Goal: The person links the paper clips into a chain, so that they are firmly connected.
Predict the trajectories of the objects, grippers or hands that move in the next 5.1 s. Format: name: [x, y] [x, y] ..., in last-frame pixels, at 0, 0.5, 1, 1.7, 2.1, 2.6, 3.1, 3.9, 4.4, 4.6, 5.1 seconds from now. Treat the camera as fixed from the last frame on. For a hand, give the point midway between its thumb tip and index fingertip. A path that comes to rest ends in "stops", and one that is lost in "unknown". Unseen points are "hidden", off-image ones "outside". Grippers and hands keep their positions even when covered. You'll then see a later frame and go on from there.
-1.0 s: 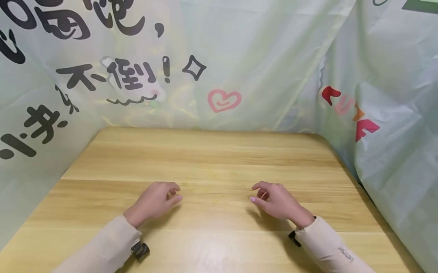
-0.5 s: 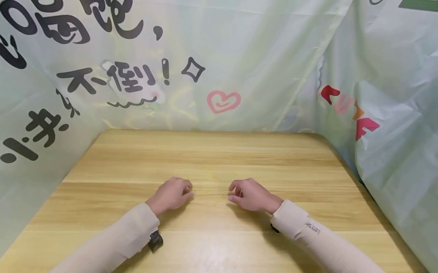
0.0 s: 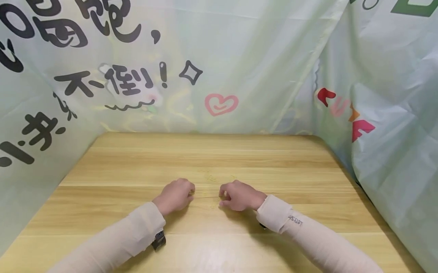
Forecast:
yellow paper clip: hidden hidden hidden hidden [193, 189] [194, 183] [197, 180] [201, 174] [204, 171] [205, 171] [209, 173]
yellow paper clip: hidden hidden hidden hidden [219, 191] [220, 184] [217, 179] [218, 176] [215, 173] stops
left hand: [195, 199] [191, 198] [192, 199] [193, 198] [195, 192] [198, 184] [200, 178] [205, 172] [209, 172] stops
right hand: [223, 203] [223, 203] [225, 202] [227, 197] [226, 190] [224, 185] [222, 179] [220, 175] [219, 173] stops

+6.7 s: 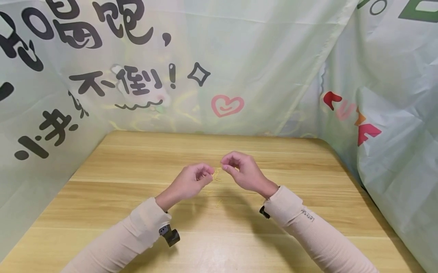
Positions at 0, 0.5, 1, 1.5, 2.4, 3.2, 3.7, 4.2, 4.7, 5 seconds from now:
yellow paper clip: hidden hidden hidden hidden [242, 189] [241, 188] [241, 187] [238, 177] [231, 172] [228, 169]
right hand: [225, 166] [222, 167] [221, 167] [230, 167] [246, 188] [252, 191] [250, 188] [240, 176] [235, 174] [233, 171]

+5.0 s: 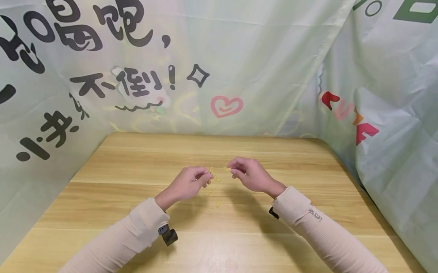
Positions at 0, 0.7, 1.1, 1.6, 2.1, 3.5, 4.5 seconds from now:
yellow paper clip: [227, 169] [228, 170] [227, 167] [224, 167] [219, 170] hidden [218, 177]
right hand: [233, 171] [230, 167] [229, 168] [227, 168] [225, 169] [228, 163] [221, 172]

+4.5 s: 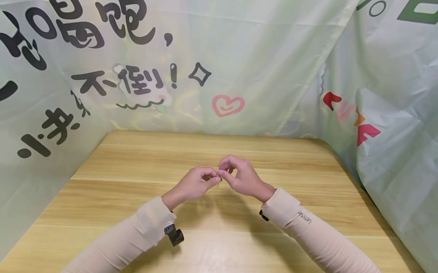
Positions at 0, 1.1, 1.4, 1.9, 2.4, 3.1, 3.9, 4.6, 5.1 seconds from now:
yellow paper clip: hidden [239, 182] [239, 182] [238, 181] [238, 181] [236, 176] [230, 174] stops
right hand: [222, 171] [242, 174] [242, 179] [245, 181] [247, 181] [239, 177] [231, 175] stops

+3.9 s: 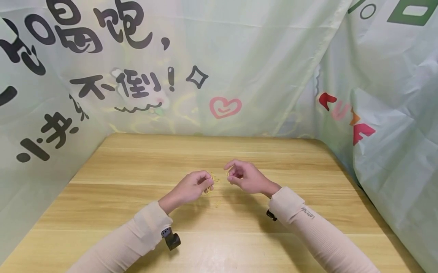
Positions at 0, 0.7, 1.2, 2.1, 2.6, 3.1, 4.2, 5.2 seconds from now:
yellow paper clip: [228, 174] [225, 175] [225, 174] [221, 176] [219, 178] [219, 178] hidden hidden
right hand: [229, 176] [227, 175] [228, 174] [226, 174] [225, 178] [224, 176] [229, 168] [250, 172]

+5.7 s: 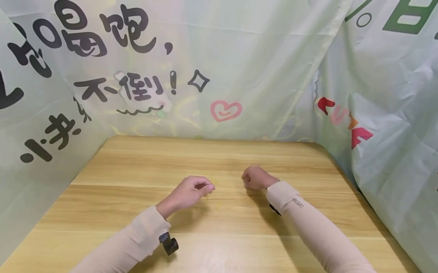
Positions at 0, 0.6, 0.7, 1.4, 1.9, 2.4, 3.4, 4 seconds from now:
yellow paper clip: hidden hidden hidden [220, 194] [225, 179] [222, 179] [223, 177] [222, 174]
right hand: [251, 185] [220, 207] [220, 209] [224, 196] [226, 181] [227, 180] [228, 177] [226, 175]

